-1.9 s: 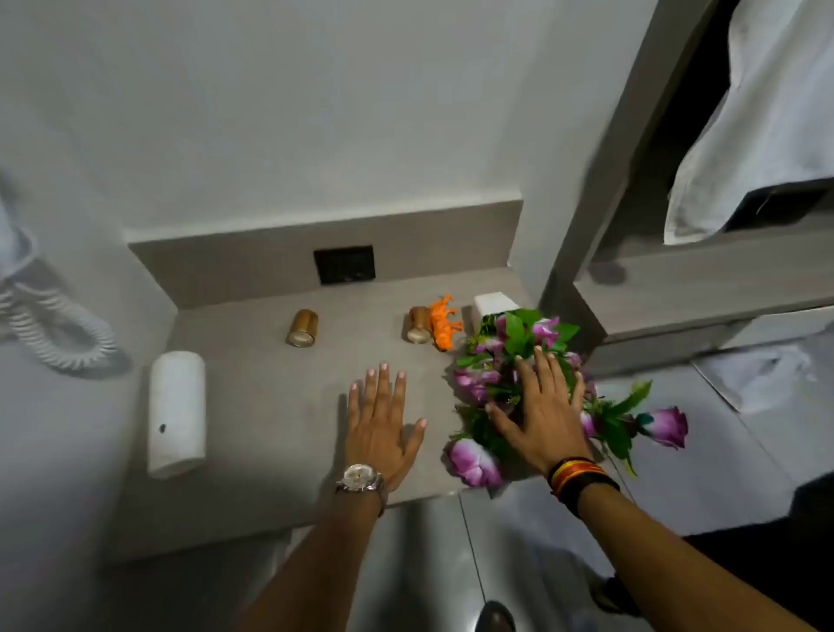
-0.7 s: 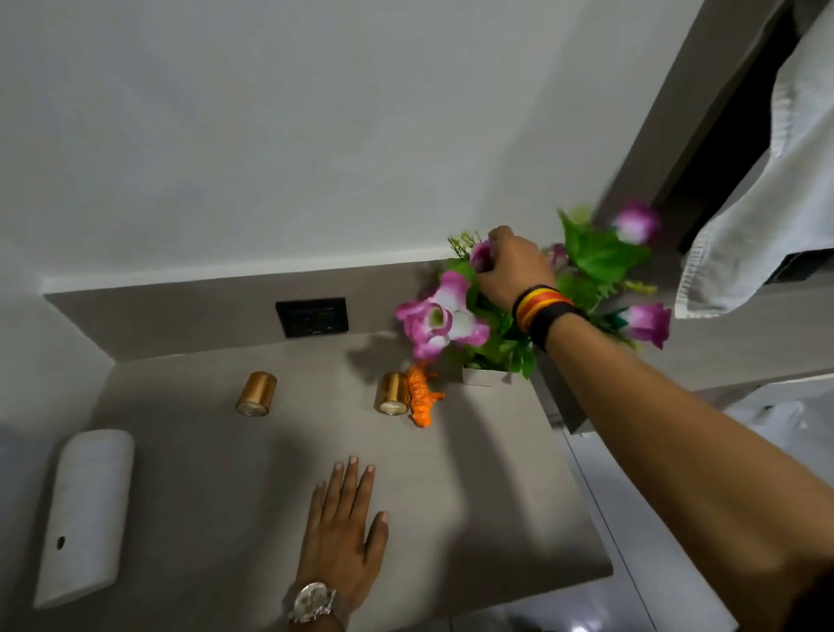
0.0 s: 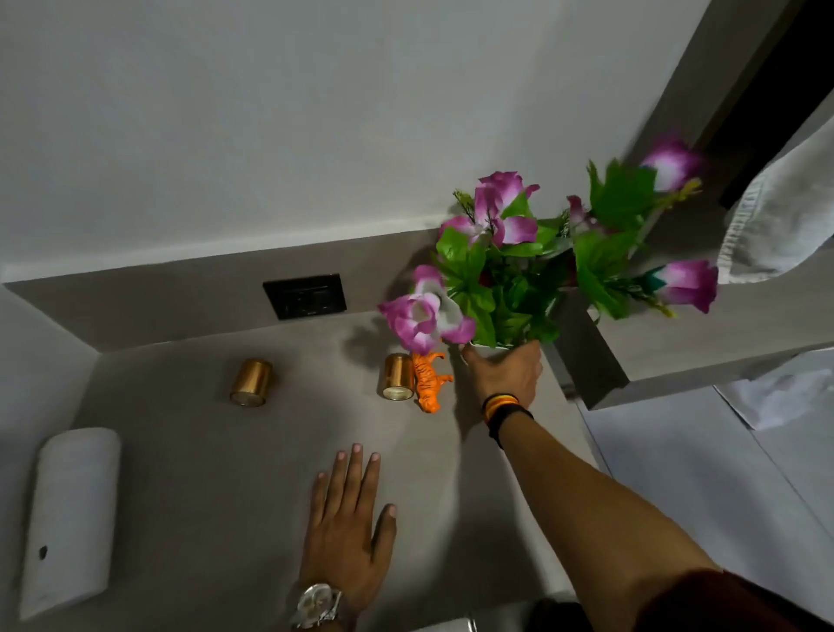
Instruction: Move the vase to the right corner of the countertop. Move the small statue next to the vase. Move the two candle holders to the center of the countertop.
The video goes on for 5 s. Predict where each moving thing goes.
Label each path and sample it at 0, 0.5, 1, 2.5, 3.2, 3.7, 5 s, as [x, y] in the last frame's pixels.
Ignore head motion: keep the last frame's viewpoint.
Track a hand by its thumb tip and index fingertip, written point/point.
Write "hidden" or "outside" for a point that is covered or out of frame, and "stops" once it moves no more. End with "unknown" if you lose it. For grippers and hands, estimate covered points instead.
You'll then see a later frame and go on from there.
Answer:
small orange animal statue: [426, 381] [426, 381] [426, 381] [443, 340] stops
gold candle holder: [397, 375] [397, 375] [397, 375] [397, 375] [380, 369] [360, 333] [356, 336]
left hand: [388, 507]/[373, 455] [388, 506]/[375, 455] [386, 510]/[373, 458] [386, 505]/[370, 455] [298, 475]/[282, 432] [299, 474]/[285, 431] [260, 386]/[251, 392]
right hand: [460, 344]/[509, 347] [476, 341]/[518, 324] [479, 346]/[524, 328] [439, 359]/[441, 373] [387, 388]/[361, 363] [336, 349]/[359, 328] [327, 482]/[351, 436]

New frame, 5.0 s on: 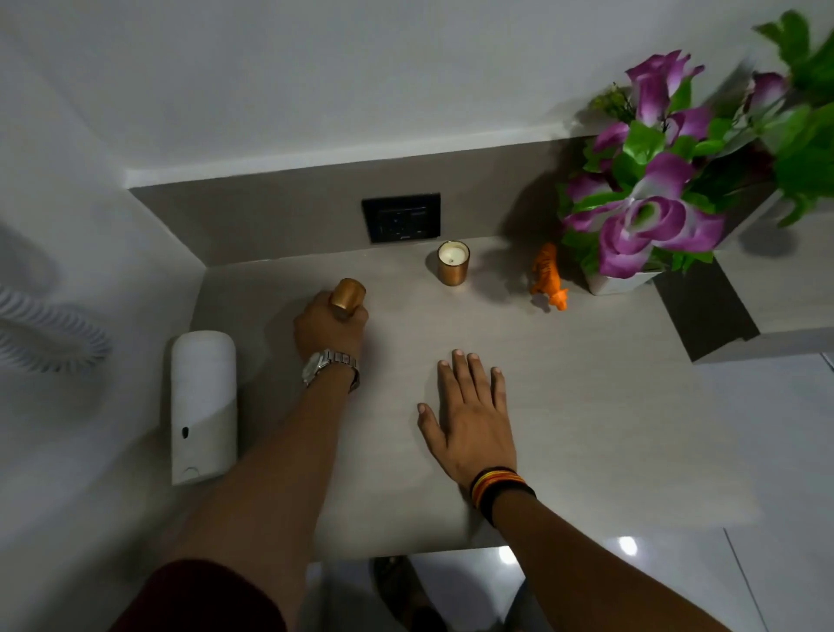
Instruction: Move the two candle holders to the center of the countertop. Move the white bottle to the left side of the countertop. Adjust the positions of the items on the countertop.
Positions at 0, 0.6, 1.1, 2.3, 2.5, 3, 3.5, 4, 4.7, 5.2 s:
gold candle holder: [347, 297] [362, 267] stops
white bottle with leaf logo: [205, 405] [205, 405] [205, 405] [187, 294] [190, 293] [182, 247] stops
left hand: [358, 306]/[349, 312] [376, 269]/[359, 284] [306, 389]/[247, 375] [240, 295]/[168, 305] [250, 304]/[187, 316] [242, 267]/[181, 273] [273, 301]/[217, 301] [364, 395]/[341, 361] stops
right hand: [425, 402]/[446, 363] [423, 401]/[446, 364] [423, 404]/[445, 363] [425, 404]/[445, 366] [425, 404]/[445, 365] [424, 404]/[446, 366] [424, 403]/[445, 366] [449, 337]/[475, 314] [438, 279]/[474, 255] [357, 287]/[377, 262]

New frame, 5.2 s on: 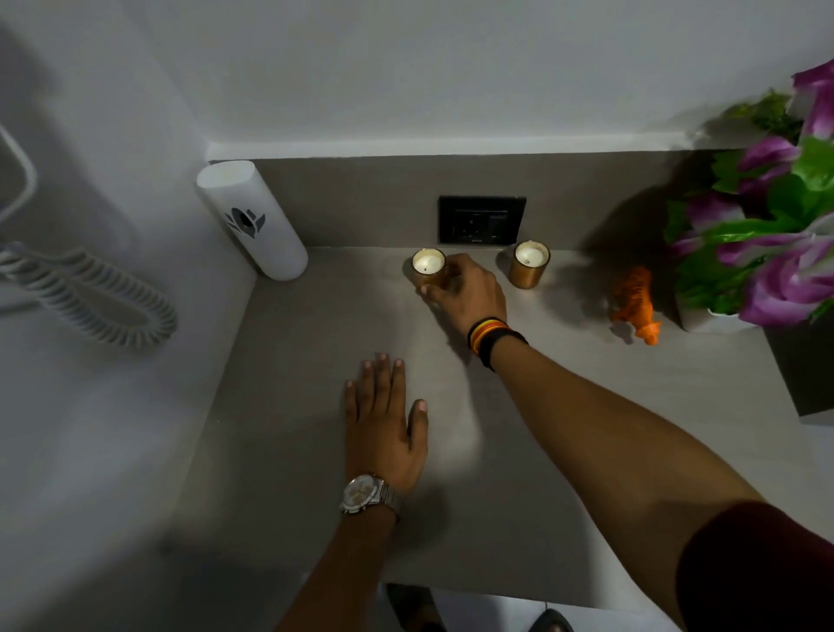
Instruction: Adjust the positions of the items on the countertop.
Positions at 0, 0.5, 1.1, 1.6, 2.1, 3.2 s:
white vase with purple flowers: [769, 235] [769, 235] [769, 235] [769, 235] [769, 235] [799, 228]
small orange animal statue: [637, 304] [637, 304] [637, 304] [640, 303] [620, 296] [616, 295]
right hand: [422, 288]/[445, 263] [487, 294]/[500, 289] [521, 285]/[547, 277] [639, 322]/[674, 319] [626, 292]/[626, 312] [687, 323]/[768, 316]

